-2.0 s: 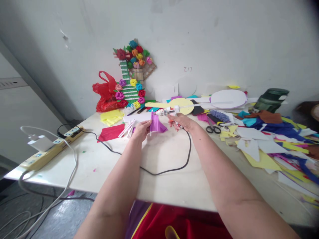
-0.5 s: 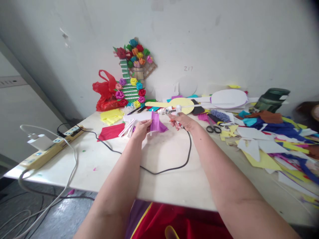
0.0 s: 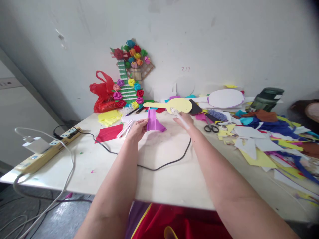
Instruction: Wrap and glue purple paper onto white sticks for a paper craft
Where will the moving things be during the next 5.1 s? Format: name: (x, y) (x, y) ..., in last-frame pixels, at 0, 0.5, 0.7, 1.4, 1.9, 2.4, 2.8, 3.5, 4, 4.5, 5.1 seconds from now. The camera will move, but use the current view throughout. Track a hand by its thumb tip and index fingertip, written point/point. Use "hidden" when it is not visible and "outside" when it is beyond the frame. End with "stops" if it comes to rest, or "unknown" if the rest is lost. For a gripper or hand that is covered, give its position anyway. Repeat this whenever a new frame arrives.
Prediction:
purple crepe paper on a white stick: (155, 122) (153, 121) (157, 122) (167, 126) (172, 132) (169, 134) (170, 134) (170, 134) (170, 135) (170, 134) (170, 131)
white hot glue gun: (176, 115) (172, 124) (169, 126) stops
left hand: (149, 120)/(149, 122) (147, 119)/(147, 121) (151, 121)/(152, 123) (154, 121)/(152, 123) (160, 124)/(157, 126) (162, 126)/(160, 127) (164, 128)/(160, 129) (165, 129)/(160, 130) (165, 130)/(161, 130) (162, 128)/(159, 130) (155, 123)/(152, 126)
right hand: (174, 119)/(176, 118) (171, 122)/(174, 118) (162, 114)/(161, 109) (168, 118)/(174, 119) (165, 119)/(165, 119) (162, 117)/(165, 118) (161, 117)/(164, 119) (160, 118)/(167, 121) (161, 120)/(166, 122) (162, 121)/(163, 122) (173, 126)/(176, 126)

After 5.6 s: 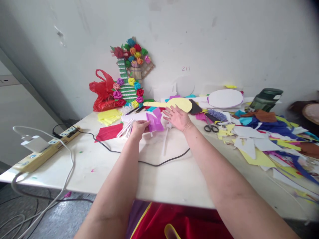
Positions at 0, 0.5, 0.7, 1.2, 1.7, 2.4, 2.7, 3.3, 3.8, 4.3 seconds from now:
white hot glue gun: (169, 125) (172, 124) (172, 124) (177, 109) (173, 110) (170, 112) (170, 112) (170, 112) (170, 111) (171, 109)
right hand: (174, 106)/(167, 106) (178, 128)/(177, 124) (177, 128)/(177, 123) (176, 117)/(178, 116) (170, 113)/(171, 120) (167, 116)/(172, 120) (167, 116)/(172, 120) (168, 117)/(173, 121) (168, 116)/(174, 120) (168, 114)/(174, 119)

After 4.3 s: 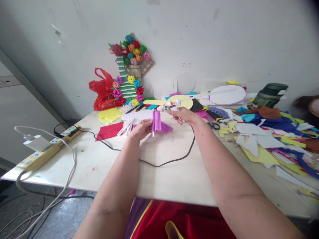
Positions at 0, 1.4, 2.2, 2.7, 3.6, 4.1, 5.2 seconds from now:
white hot glue gun: (170, 107) (168, 110) (167, 111) (166, 113) (165, 115) (166, 116) (176, 118)
right hand: (167, 112)/(174, 116) (166, 115)/(173, 118) (165, 117)/(173, 119) (166, 119)/(175, 121) (166, 123)/(174, 122) (166, 124)/(172, 123) (177, 121)/(178, 119)

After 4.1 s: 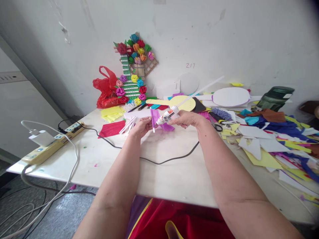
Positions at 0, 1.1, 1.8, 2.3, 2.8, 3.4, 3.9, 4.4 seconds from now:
purple crepe paper on a white stick: (157, 122) (159, 121) (161, 122) (165, 126) (167, 129) (169, 131) stops
white hot glue gun: (169, 116) (178, 118) (176, 123) hidden hidden hidden hidden hidden
left hand: (152, 118)/(154, 119) (152, 119)/(155, 119) (156, 121)/(156, 123) (159, 123)/(159, 125) stops
right hand: (169, 124)/(175, 123) (180, 122)/(180, 119) (174, 114)/(170, 111) (165, 115)/(167, 119) (166, 119)/(167, 118) (164, 126)/(163, 123) (163, 125)/(163, 123) (162, 125)/(161, 123)

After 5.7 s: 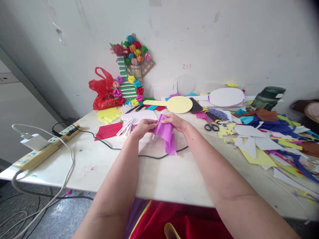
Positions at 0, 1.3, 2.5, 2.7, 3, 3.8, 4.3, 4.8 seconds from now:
left hand: (160, 125)/(161, 123) (161, 126)/(160, 123) (161, 125)/(159, 126) (161, 124)/(159, 125) (161, 124)/(158, 125) (159, 122)/(158, 125) (162, 126)/(158, 131) (162, 127)/(158, 132)
right hand: (160, 122)/(160, 122) (160, 116)/(165, 120) (159, 117)/(163, 119) (158, 119)/(162, 120) (157, 118)/(163, 121) (160, 116)/(166, 120) (162, 115)/(167, 119) (164, 112)/(169, 117)

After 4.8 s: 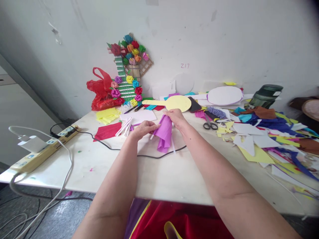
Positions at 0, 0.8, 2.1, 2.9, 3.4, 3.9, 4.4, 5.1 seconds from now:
left hand: (161, 126)/(157, 132) (160, 127)/(157, 133) (154, 120)/(154, 126) (157, 122)/(156, 127) (157, 124)/(156, 128) (158, 125)/(156, 128) (158, 126)/(156, 130) (158, 127)/(156, 132)
right hand: (163, 112)/(168, 116) (167, 109)/(172, 114) (164, 110)/(169, 115) (159, 116)/(162, 118) stops

